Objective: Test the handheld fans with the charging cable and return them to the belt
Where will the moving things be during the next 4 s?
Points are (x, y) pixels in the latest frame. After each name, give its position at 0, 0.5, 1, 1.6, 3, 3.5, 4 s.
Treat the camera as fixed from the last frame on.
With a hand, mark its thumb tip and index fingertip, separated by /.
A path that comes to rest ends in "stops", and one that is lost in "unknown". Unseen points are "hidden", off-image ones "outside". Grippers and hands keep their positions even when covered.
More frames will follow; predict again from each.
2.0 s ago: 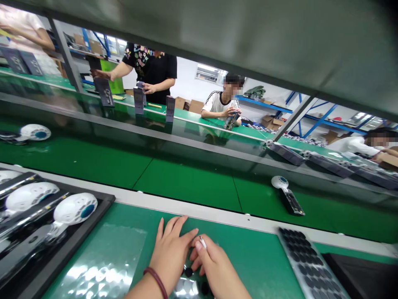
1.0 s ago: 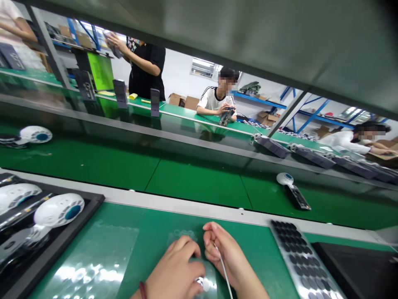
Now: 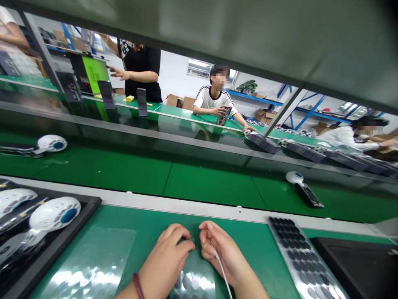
white charging cable: (223, 272) (225, 274) (206, 275) (206, 275) hidden hidden hidden
white and black handheld fan: (40, 146) (40, 146) (40, 146) (40, 146) (40, 146) (105, 156) hidden
round black sticker: hidden (186, 248) (187, 243) (187, 236) hidden hidden (197, 231)
left hand: (185, 252)/(197, 253) (183, 237)/(189, 238) (185, 245)/(191, 249) (185, 229)/(188, 242) (154, 196)/(157, 185) (119, 157)/(118, 154) (158, 201)/(161, 193)
right hand: (210, 222)/(203, 227) (209, 222)/(203, 228) (208, 225)/(204, 225) (192, 238)/(192, 226) unknown

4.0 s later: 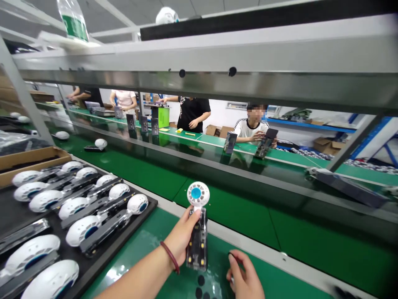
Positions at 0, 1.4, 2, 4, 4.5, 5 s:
white charging cable: (231, 297) (231, 297) (231, 297) (231, 297) (227, 287) (224, 277)
white and black handheld fan: (198, 223) (209, 229) (208, 230) (204, 231) (210, 242) (215, 248)
round black sticker: (229, 253) (213, 257) (211, 258) (208, 253) (212, 270) hidden
left hand: (200, 210)/(201, 206) (208, 240)/(209, 230) (209, 241)/(210, 231) (209, 246)/(210, 233) (210, 243)/(218, 244) (213, 250)/(224, 258)
right hand: (230, 253)/(229, 254) (218, 258)/(214, 266) (218, 261)/(213, 266) (231, 276)/(231, 278) unknown

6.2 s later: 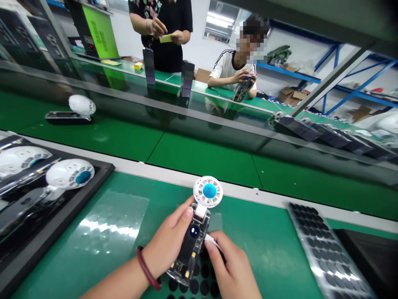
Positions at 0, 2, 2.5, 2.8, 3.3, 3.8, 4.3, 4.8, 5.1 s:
white charging cable: (210, 239) hidden hidden hidden (221, 229) (181, 237) (197, 243) (220, 227) (227, 227)
white and black handheld fan: (72, 111) (72, 111) (121, 114) (146, 132) hidden outside outside (117, 288) (178, 235)
left hand: (195, 206)/(197, 197) (158, 120)/(155, 116) (130, 113)/(130, 111) (155, 123)/(156, 122) (176, 177)/(184, 176) (93, 198)/(130, 210) (81, 210)/(121, 213) (147, 212)/(161, 205) (178, 206)/(177, 186)

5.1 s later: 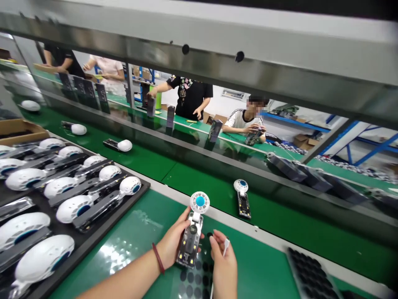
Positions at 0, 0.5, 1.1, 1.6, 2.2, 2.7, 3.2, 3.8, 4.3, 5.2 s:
white charging cable: (226, 247) (214, 244) (210, 248) (207, 251) (205, 252) (223, 250) (223, 246) (204, 249) (203, 250) hidden
white and black handheld fan: (194, 227) (201, 229) (200, 227) (200, 225) (199, 224) (194, 220) (197, 220) (199, 219) (200, 225) (240, 191)
round black sticker: (210, 236) (199, 237) (198, 238) (197, 240) (196, 240) (191, 231) hidden hidden hidden hidden
left hand: (192, 220)/(192, 207) (195, 223)/(199, 218) (194, 222)/(199, 219) (194, 224)/(199, 220) (195, 223)/(199, 219) (192, 222)/(196, 218) (197, 233)/(197, 220) (196, 230)/(199, 219) (196, 225)/(199, 220) (213, 174)/(213, 169)
right hand: (213, 237)/(214, 233) (205, 238)/(201, 239) (204, 243)/(198, 241) (204, 248)/(198, 244) (203, 249)/(196, 242) (214, 240)/(207, 241) (217, 240)/(213, 249) (205, 249)/(205, 262) (202, 247)/(205, 261) unknown

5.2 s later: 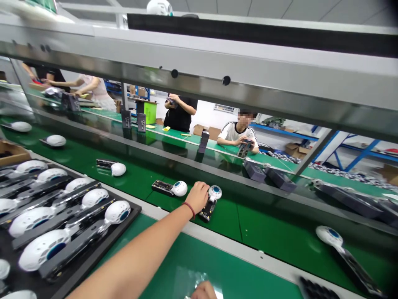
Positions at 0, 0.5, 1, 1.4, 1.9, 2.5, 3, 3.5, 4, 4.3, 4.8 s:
white charging cable: hidden hidden hidden (223, 285) (209, 279) (201, 282) (199, 284) (224, 280) (203, 276) (199, 282) (199, 286)
white and black handheld fan: (172, 189) (182, 192) (194, 215) (186, 264) (194, 264) (193, 263) (192, 265) (190, 265) (190, 259) (190, 262) (192, 263)
round black sticker: hidden hidden hidden (207, 288) (194, 270) (192, 272) (191, 274) hidden hidden hidden (186, 276)
left hand: (210, 191)/(210, 185) (181, 189)/(181, 185) (192, 198)/(197, 207) (180, 229)/(187, 249) (191, 257)/(195, 246) (192, 257)/(196, 247) (192, 257)/(195, 245) (192, 260)/(193, 244) (191, 264)/(189, 238) (191, 265)/(189, 240) (186, 254)/(190, 239)

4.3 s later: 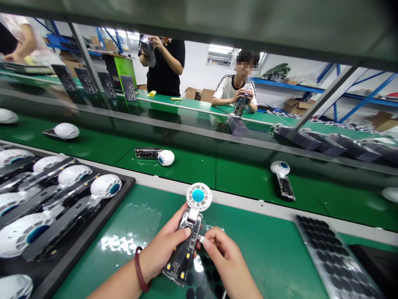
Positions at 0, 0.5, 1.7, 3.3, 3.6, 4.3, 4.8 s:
white charging cable: (202, 239) (202, 242) (236, 298) hidden (212, 244) (211, 238) (209, 236)
white and black handheld fan: (190, 228) (192, 229) (174, 217) hidden (206, 174) stops
white and black handheld fan: (157, 156) (157, 156) (157, 156) (194, 161) (178, 201) (196, 231) (196, 232)
left hand: (192, 227)/(189, 203) (186, 218)/(189, 203) (173, 203)/(176, 189) (198, 153)/(198, 155) (177, 188)/(188, 197) (195, 229)/(199, 210) (196, 229)/(199, 209)
right hand: (204, 239)/(204, 249) (203, 240)/(207, 252) (224, 231)/(224, 243) unknown

